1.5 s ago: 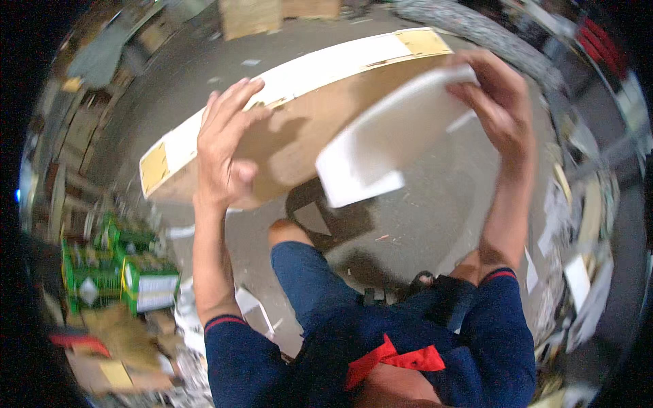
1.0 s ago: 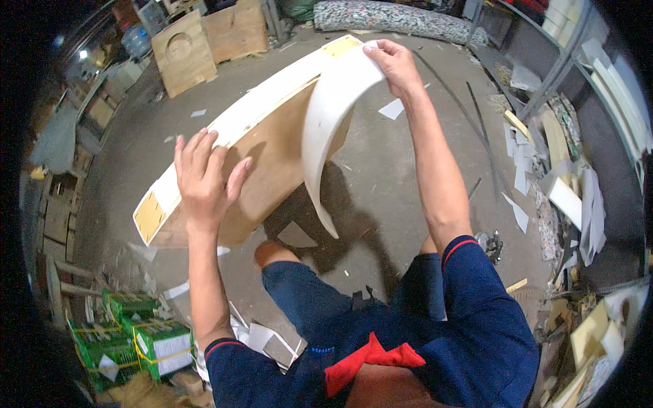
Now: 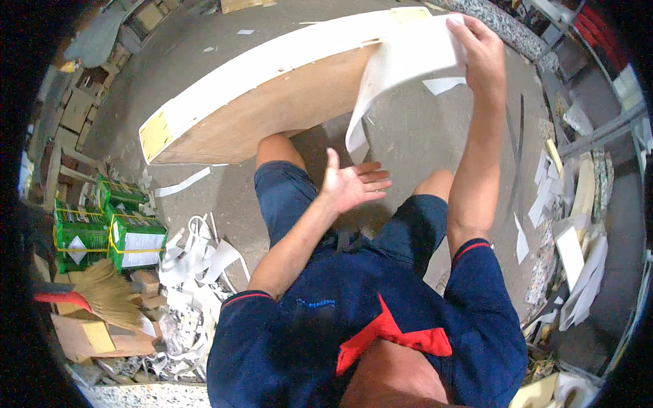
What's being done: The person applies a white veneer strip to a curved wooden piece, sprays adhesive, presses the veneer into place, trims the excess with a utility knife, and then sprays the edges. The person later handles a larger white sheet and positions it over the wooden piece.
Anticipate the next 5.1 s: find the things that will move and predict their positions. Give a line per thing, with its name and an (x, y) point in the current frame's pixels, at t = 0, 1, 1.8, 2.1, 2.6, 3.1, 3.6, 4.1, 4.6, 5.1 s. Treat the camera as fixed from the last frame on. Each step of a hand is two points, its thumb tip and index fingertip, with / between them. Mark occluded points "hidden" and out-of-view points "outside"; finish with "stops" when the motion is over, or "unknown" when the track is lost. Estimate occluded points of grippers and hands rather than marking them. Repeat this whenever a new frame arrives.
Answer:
white foam strip: (393, 63) (306, 92) (273, 97) (226, 234) (263, 232) (292, 237) stops
curved wooden panel: (276, 102) (276, 102) (276, 102) (276, 102) (276, 102) (283, 104) (284, 105) (302, 89) (286, 97) (296, 106)
metal spray gun: (483, 257) (483, 257) (483, 257) (483, 257) (472, 257) (497, 221) (347, 153) (179, 189) (181, 176) (180, 165)
left hand: (329, 146)/(381, 166) (197, 168)/(204, 158) (143, 202)/(147, 187) (179, 222)/(176, 221) (209, 224)/(191, 218) (224, 167)/(207, 169) (230, 162)/(214, 159) (239, 173)/(221, 171) (240, 174)/(221, 172) (253, 176)/(238, 172)
right hand: (453, 22)/(450, 16) (482, 35)/(478, 31) (473, 58)/(462, 69) (451, 229)/(445, 235) (471, 263)/(471, 267) (505, 221)/(509, 223) (366, 163)/(366, 121) (196, 212)/(189, 189) (181, 190)/(196, 181) (176, 171)/(187, 157)

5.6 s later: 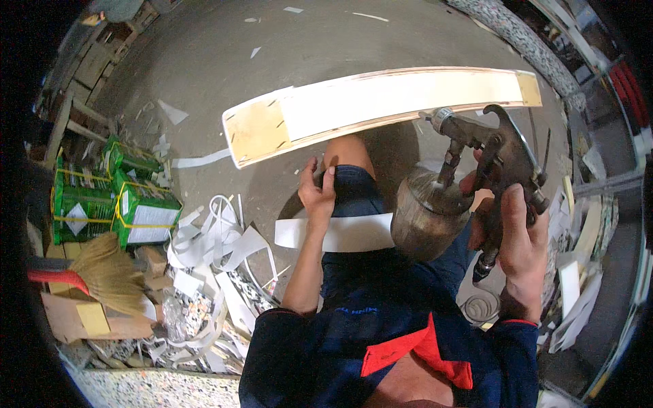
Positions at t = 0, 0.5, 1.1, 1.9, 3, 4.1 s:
curved wooden panel: (377, 105) (377, 105) (377, 105) (381, 107) (371, 100) (364, 89)
metal spray gun: (464, 184) (486, 182) (546, 177) (557, 186) (533, 161) (379, 175)
left hand: (330, 168)/(313, 159) (331, 176)/(321, 167) (330, 176)/(324, 167) (346, 158)/(303, 145) (346, 143)/(305, 130) (362, 150)/(322, 133)
right hand: (507, 178)/(477, 160) (512, 179)/(477, 171) (576, 160)/(547, 161) (603, 175)/(577, 172) (570, 145)/(542, 147) (438, 156)/(418, 154)

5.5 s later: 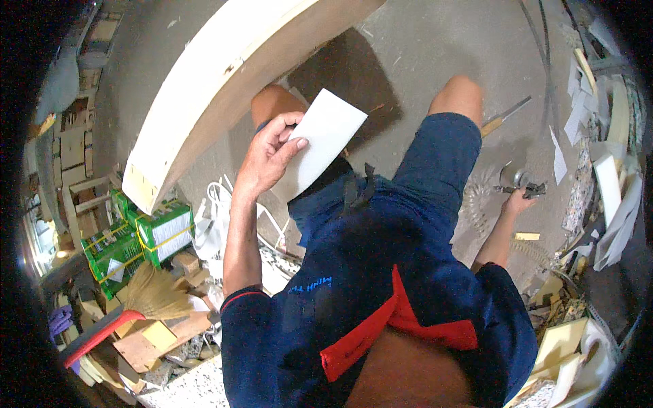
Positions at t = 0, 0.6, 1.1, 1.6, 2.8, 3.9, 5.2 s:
white foam strip: (318, 138) (364, 119) (398, 94) (402, 93) (341, 133) (330, 132) (326, 149)
curved wooden panel: (235, 87) (235, 87) (235, 87) (235, 87) (235, 87) (222, 103) (226, 103)
left hand: (305, 139)/(305, 123) (374, 107)/(379, 80) (303, 147)/(308, 135) (263, 138)/(288, 135) (201, 235)/(189, 232) (193, 230)/(176, 223) (189, 224)/(182, 218)
right hand: (524, 185)/(532, 188) (433, 114)/(457, 74) (508, 37)/(507, 36) (506, 59)/(505, 61) (247, 174)/(209, 128) (211, 154)/(188, 122) (212, 154)/(196, 130)

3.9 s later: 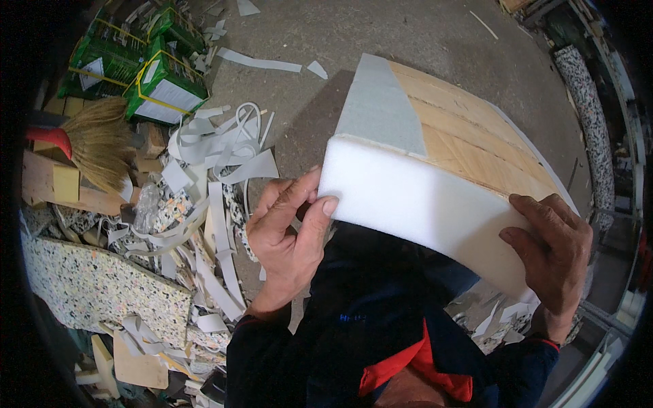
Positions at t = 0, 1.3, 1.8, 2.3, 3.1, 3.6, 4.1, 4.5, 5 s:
white foam strip: (428, 209) (431, 205) (420, 192) (427, 193) (457, 210) (485, 241) (519, 241) (525, 229) (526, 229)
curved wooden panel: (444, 133) (445, 136) (433, 127) (425, 124) (469, 152) (477, 162) (504, 170) (506, 159) (503, 167)
left hand: (332, 201)/(317, 169) (332, 190)/(315, 166) (355, 194)/(326, 167) (337, 194)/(326, 183) (399, 209)/(395, 192) (427, 189)/(434, 153) (474, 208)/(491, 174) (480, 204)/(492, 176) (474, 203)/(487, 179)
right hand: (504, 238)/(517, 201) (493, 228)/(501, 199) (503, 214)/(513, 182) (512, 214)/(522, 185) (501, 259)/(525, 222) (538, 298)/(553, 270) (571, 276)/(575, 271) (580, 252)/(579, 244) (576, 246)/(578, 236)

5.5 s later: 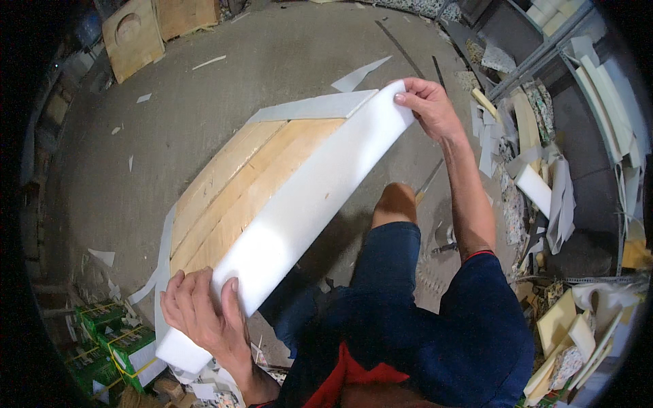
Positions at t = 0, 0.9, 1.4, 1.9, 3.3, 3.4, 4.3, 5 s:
white foam strip: (301, 209) (298, 208) (280, 189) (223, 209) (217, 203) (193, 240) (189, 243) (216, 207)
curved wooden panel: (255, 184) (254, 183) (259, 166) (228, 202) (227, 213) (203, 249) (200, 254) (225, 214)
left hand: (228, 283)/(205, 273) (226, 281)/(205, 271) (194, 264)/(175, 255) (166, 244)/(146, 230) (128, 340)/(109, 344) (126, 330)/(100, 326) (151, 248)/(148, 242) (163, 284)/(125, 257)
right hand: (396, 98)/(388, 91) (390, 95)/(388, 83) (307, 147)/(339, 75) (237, 218)/(221, 141) (290, 87)/(305, 43) (238, 163)/(233, 103) (168, 218)/(164, 217) (188, 318)/(150, 255)

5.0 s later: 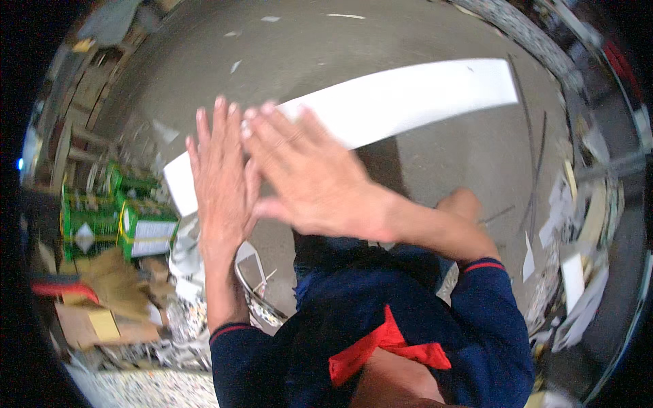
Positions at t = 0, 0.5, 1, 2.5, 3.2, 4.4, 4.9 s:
white foam strip: (352, 112) (362, 107) (352, 108) (291, 32) (280, 46) (392, 65) (392, 65)
curved wooden panel: (357, 122) (365, 117) (361, 129) (302, 105) (322, 107) (379, 121) (379, 121)
long knife with wooden handle: (495, 216) (495, 216) (495, 216) (495, 216) (483, 223) (442, 204) (456, 189)
left hand: (250, 153)/(228, 109) (213, 169)/(181, 138) (213, 170)/(180, 137) (188, 96)/(181, 52) (191, 116)/(174, 65) (522, 36)/(527, 30) (496, 60)/(492, 58)
right hand: (260, 191)/(264, 116) (469, 70)/(496, 57) (458, 82)/(483, 56) (441, 127)/(462, 95) (468, 223)/(472, 228) (433, 242)/(437, 209) (442, 225)/(446, 190)

